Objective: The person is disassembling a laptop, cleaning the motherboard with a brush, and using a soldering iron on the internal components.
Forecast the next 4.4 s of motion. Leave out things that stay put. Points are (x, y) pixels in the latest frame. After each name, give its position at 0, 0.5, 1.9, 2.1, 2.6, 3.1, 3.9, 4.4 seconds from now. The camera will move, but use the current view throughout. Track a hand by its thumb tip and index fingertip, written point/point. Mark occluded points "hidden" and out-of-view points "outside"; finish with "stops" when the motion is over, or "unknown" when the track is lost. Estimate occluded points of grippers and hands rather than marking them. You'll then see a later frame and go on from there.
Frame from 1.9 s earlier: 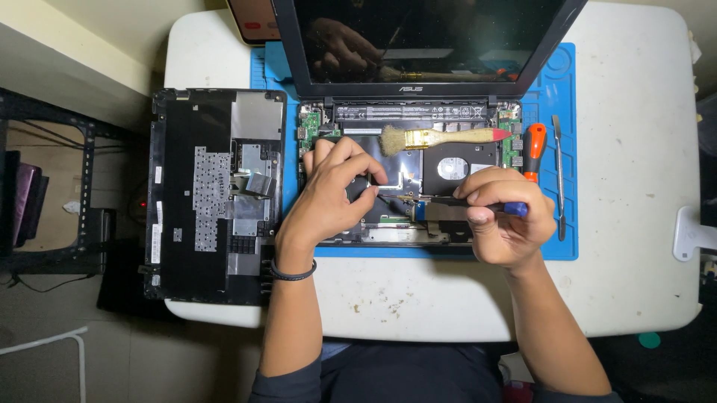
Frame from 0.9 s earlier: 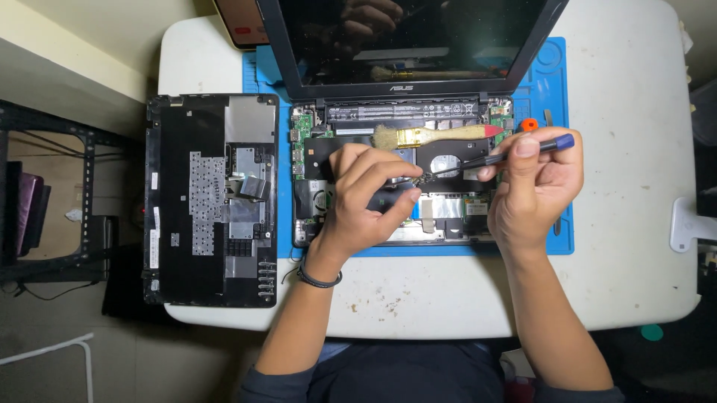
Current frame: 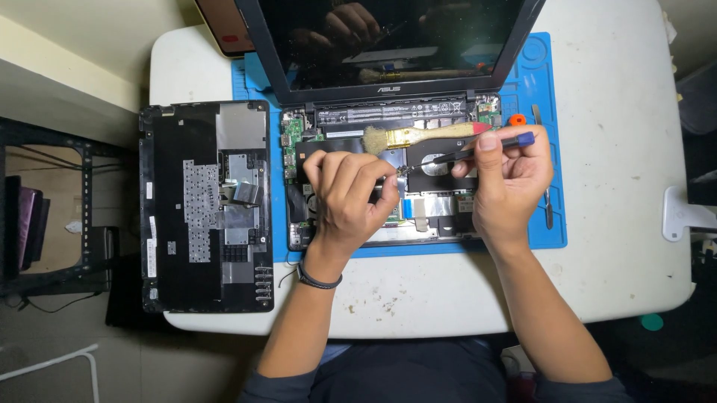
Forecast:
black precision screwdriver with blue cap: (465, 154) (464, 154) (409, 167) (411, 169) (419, 165) (426, 172) (406, 173) (406, 173)
wooden paintbrush with red tip: (425, 134) (425, 134) (425, 134) (425, 134) (426, 119) (434, 111) stops
left hand: (391, 174)/(393, 174) (386, 174)/(388, 175) (314, 151)/(309, 156) (348, 162)/(342, 161) (356, 162)/(351, 163) (373, 170)/(365, 169) (376, 184)/(367, 177) (360, 171)/(354, 168)
right hand: (488, 134)/(492, 140) (488, 134)/(492, 140) (425, 162)/(427, 154) (424, 159)/(424, 157) (438, 120)/(437, 118) (393, 166)/(391, 155) (393, 189)/(394, 191) (392, 214)/(392, 209)

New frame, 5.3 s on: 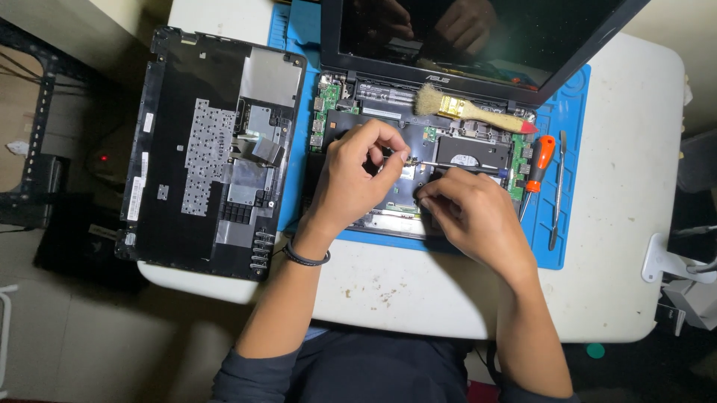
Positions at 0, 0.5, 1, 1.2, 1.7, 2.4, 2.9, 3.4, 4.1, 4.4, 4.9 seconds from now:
black precision screwdriver with blue cap: (457, 167) (454, 166) (449, 166) (456, 166) (457, 169) (458, 163) (458, 164) (454, 166) (450, 155) stops
left hand: (402, 154)/(400, 151) (396, 165)/(406, 158) (391, 160)/(403, 158) (391, 159)/(404, 155) (401, 168)/(413, 160) (415, 161)/(416, 164) (415, 160)/(415, 158) (412, 160)/(409, 165) (403, 155)/(396, 163) (416, 166)/(412, 173) (416, 168)/(412, 178)
right hand: (428, 201)/(425, 198) (418, 200)/(421, 195) (462, 158)/(457, 153) (487, 135)/(485, 124) (446, 172)/(454, 164) (456, 160)/(457, 154) (463, 160)/(461, 154) (457, 160)/(456, 157) (462, 152)/(463, 151) (444, 163)/(445, 155) (419, 168)/(416, 169)

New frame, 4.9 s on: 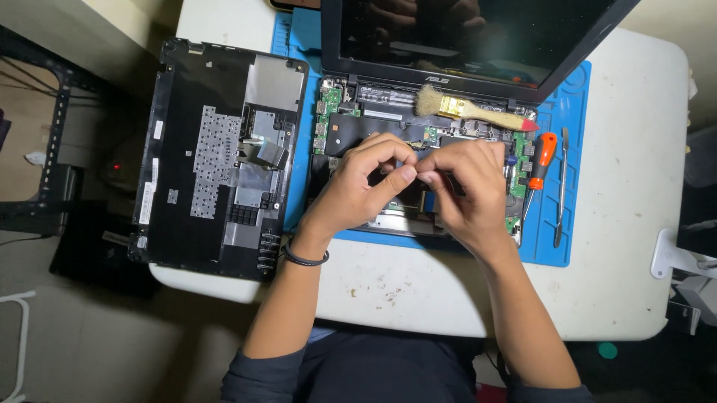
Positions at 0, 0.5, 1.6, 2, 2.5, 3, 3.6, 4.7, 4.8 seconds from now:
black precision screwdriver with blue cap: (450, 149) (450, 149) (450, 149) (450, 149) (450, 149) (459, 148) (521, 136) (484, 117) (485, 115)
left hand: (417, 167)/(414, 176) (406, 172)/(402, 176) (373, 149)/(380, 146) (373, 148)/(379, 148) (375, 150)/(379, 150) (411, 157)/(424, 135) (471, 141)/(489, 133) (430, 133)/(436, 120) (430, 133)/(435, 120)
right hand: (421, 166)/(417, 168) (415, 166)/(413, 166) (377, 208)/(373, 208) (385, 199)/(378, 204) (388, 202)/(380, 204) (469, 146)/(468, 142) (490, 150)/(498, 140) (534, 138)/(538, 138) (539, 131)/(541, 131)

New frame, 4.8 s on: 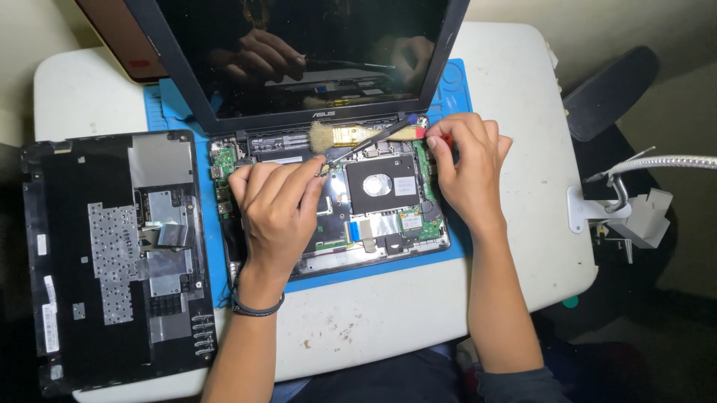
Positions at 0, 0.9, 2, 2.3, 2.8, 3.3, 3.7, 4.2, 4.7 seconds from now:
right hand: (429, 138)/(431, 137) (418, 125)/(420, 125) (423, 124)/(422, 121) (422, 124)/(422, 122) (422, 130)/(417, 125) (427, 134)/(419, 124) (430, 132)/(423, 122) (423, 122)/(423, 118) (427, 120)/(423, 117)

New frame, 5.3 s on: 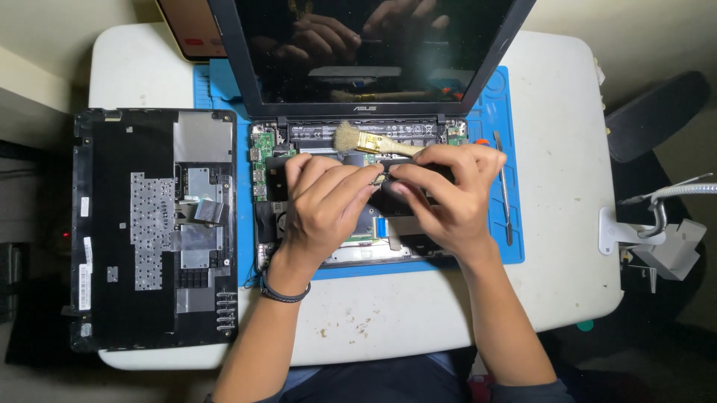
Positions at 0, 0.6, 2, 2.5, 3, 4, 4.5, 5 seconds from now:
black precision screwdriver with blue cap: (420, 162) (423, 167) (413, 147) (414, 146) (535, 166) (565, 180) (572, 183) (549, 199)
left hand: (375, 181)/(381, 169) (379, 180)/(388, 171) (360, 172)/(368, 157) (362, 172)/(368, 158) (431, 177)/(434, 137) (446, 165)/(462, 144) (454, 169)/(457, 167) (445, 166)/(436, 168)
right hand: (394, 179)/(392, 172) (390, 180)/(397, 181) (470, 154)/(471, 149) (489, 142)/(487, 137) (579, 163)/(546, 159) (615, 179)/(584, 183) (639, 180)/(603, 182) (600, 204)/(578, 202)

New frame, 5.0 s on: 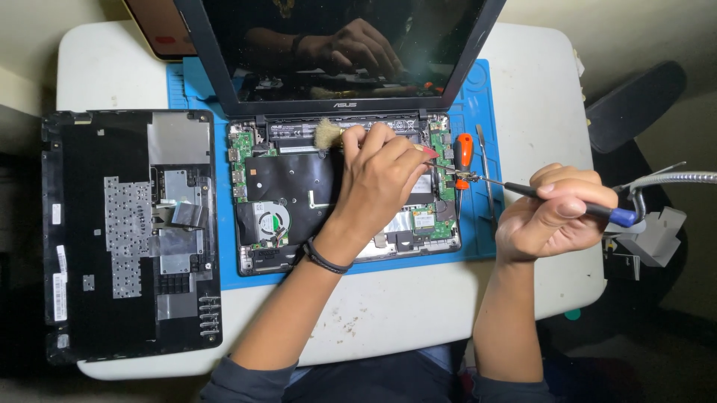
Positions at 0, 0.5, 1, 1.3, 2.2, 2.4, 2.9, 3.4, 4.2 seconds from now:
black precision screwdriver with blue cap: (527, 191) (537, 169) (526, 161) (520, 163) (546, 174) (531, 169) (502, 169) (489, 174) (538, 177)
left hand: (425, 162)/(415, 164) (416, 156)/(434, 139) (424, 164)/(443, 141) (433, 166)/(448, 147) (427, 161)/(444, 140) (436, 165)/(449, 136) (436, 176)/(439, 161) (431, 174)/(430, 174) (415, 148)/(411, 158)
right hand: (574, 196)/(554, 194) (574, 164)/(553, 168) (559, 155)/(541, 156) (549, 160)/(527, 160) (591, 176)/(573, 174) (581, 169)/(562, 166) (546, 165)/(536, 157) (527, 169)/(521, 162) (604, 185)/(609, 174)

